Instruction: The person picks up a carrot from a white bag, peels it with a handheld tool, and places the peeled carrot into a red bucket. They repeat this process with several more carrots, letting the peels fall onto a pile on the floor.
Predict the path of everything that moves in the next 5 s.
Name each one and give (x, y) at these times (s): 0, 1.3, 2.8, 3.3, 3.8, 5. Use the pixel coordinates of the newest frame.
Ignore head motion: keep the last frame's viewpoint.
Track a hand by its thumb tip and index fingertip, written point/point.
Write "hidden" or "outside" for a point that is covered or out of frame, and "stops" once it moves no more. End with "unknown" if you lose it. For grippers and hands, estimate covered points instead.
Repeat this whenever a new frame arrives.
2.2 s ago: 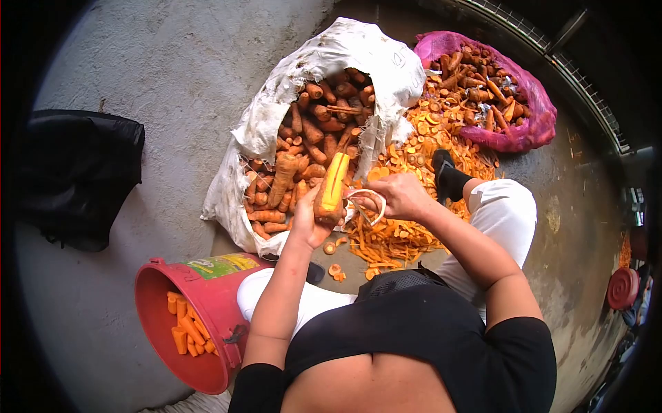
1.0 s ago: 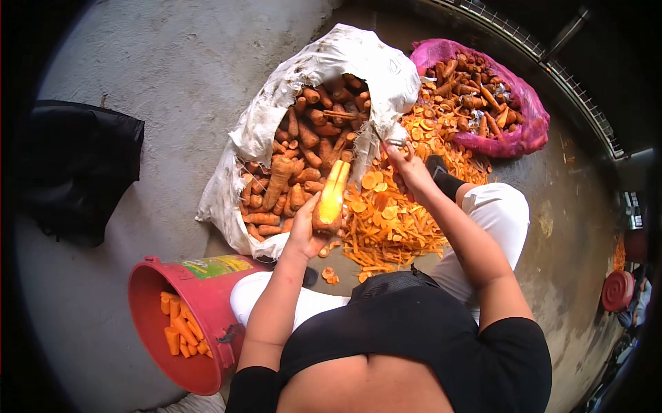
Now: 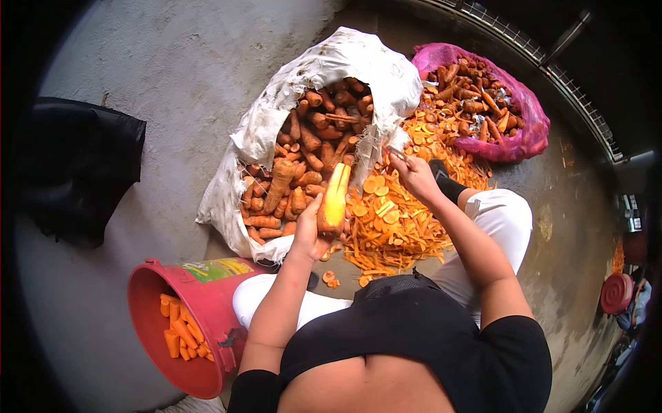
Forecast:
large carrot: (334, 200) (340, 208) (319, 185) (319, 187) (308, 186) (346, 199)
handheld vegetable peeler: (393, 153) (406, 161) hidden hidden hidden (371, 137)
pink-handled knife: hidden hidden (400, 199) (365, 185) (397, 201) (398, 220)
left hand: (319, 193)/(343, 199) (324, 196)/(350, 207) (327, 196)/(312, 179) (326, 197)/(312, 181) (311, 184)/(318, 181) (332, 190)/(349, 192)
right hand: (386, 161)/(381, 160) (407, 166)/(411, 173) (393, 196)/(392, 194) (369, 191)/(368, 187) (396, 206)/(396, 207) (377, 129)/(395, 143)

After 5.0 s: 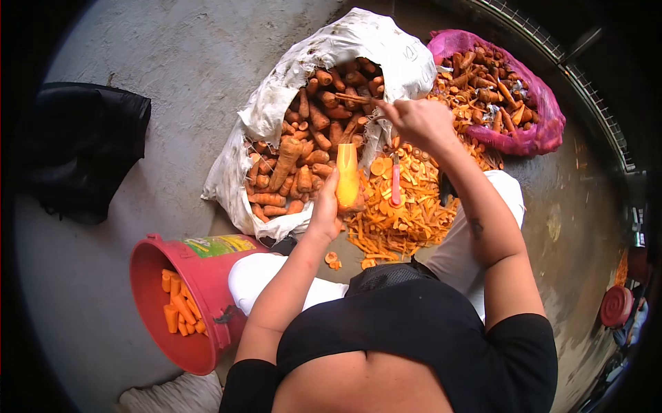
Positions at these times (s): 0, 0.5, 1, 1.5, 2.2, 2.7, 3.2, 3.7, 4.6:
large carrot: (349, 179) (338, 183) (341, 186) (345, 195) (334, 190) (346, 201) (344, 208) (335, 193) (339, 198)
handheld vegetable peeler: (376, 116) (357, 180) (344, 201) (350, 206) (361, 136) (353, 201) (356, 164) (353, 181) (367, 133)
left hand: (335, 169)/(353, 171) (325, 172)/(344, 170) (326, 175)/(343, 176) (332, 176)/(351, 174) (319, 179)/(341, 180) (333, 181)/(350, 181) (332, 188)/(353, 192) (317, 181)/(340, 180) (326, 183)/(349, 187)
right hand: (384, 108)/(402, 124) (348, 151)/(361, 159) (341, 172)/(360, 178) (340, 176)/(351, 181) (365, 121)/(372, 129) (343, 172)/(364, 177) (359, 132)/(372, 145) (347, 147)/(363, 158) (372, 108)/(383, 122)

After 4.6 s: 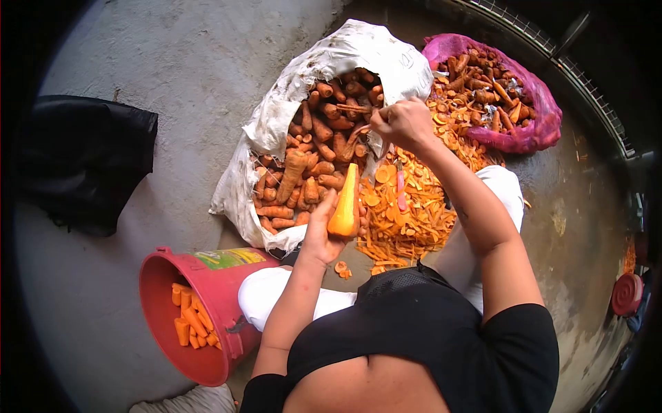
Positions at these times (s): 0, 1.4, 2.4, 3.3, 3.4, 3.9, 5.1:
large carrot: (346, 203) (347, 200) (348, 212) (338, 199) (339, 201) (339, 199) (337, 192)
handheld vegetable peeler: (370, 139) (374, 124) (358, 169) (348, 206) (348, 208) (353, 191) (348, 210)
left hand: (334, 189)/(356, 192) (329, 188)/(356, 192) (333, 192)/(356, 197) (322, 185)/(344, 186) (323, 185)/(345, 187) (325, 188)/(349, 192) (323, 182)/(343, 182)
right hand: (373, 115)/(385, 128) (376, 106)/(379, 118) (355, 141)/(369, 148) (343, 175)/(361, 177) (343, 179)/(362, 180) (345, 156)/(357, 164) (342, 180)/(359, 180)

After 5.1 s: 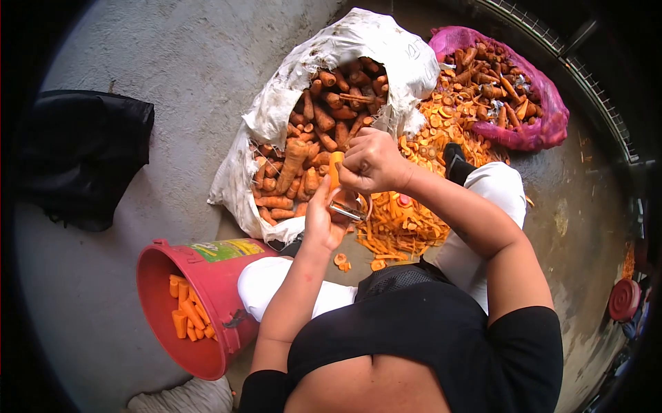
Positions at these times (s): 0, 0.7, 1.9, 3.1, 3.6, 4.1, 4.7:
large carrot: (338, 186) (344, 194) (353, 198) (352, 198) (340, 199) (343, 196) (344, 193)
handheld vegetable peeler: (350, 205) (379, 115) (374, 129) (372, 128) (343, 200) (353, 173) (350, 197)
left hand: (324, 175)/(345, 176) (328, 184)/(355, 185) (334, 185)/(359, 187) (334, 187)/(355, 188) (320, 174)/(340, 175) (331, 178)/(353, 181) (326, 172)/(347, 174)
right hand: (344, 173)/(362, 174) (382, 92)/(386, 104) (374, 104)/(382, 117) (372, 102)/(385, 117) (338, 166)/(354, 169) (351, 135)/(362, 145) (345, 160)/(360, 164)

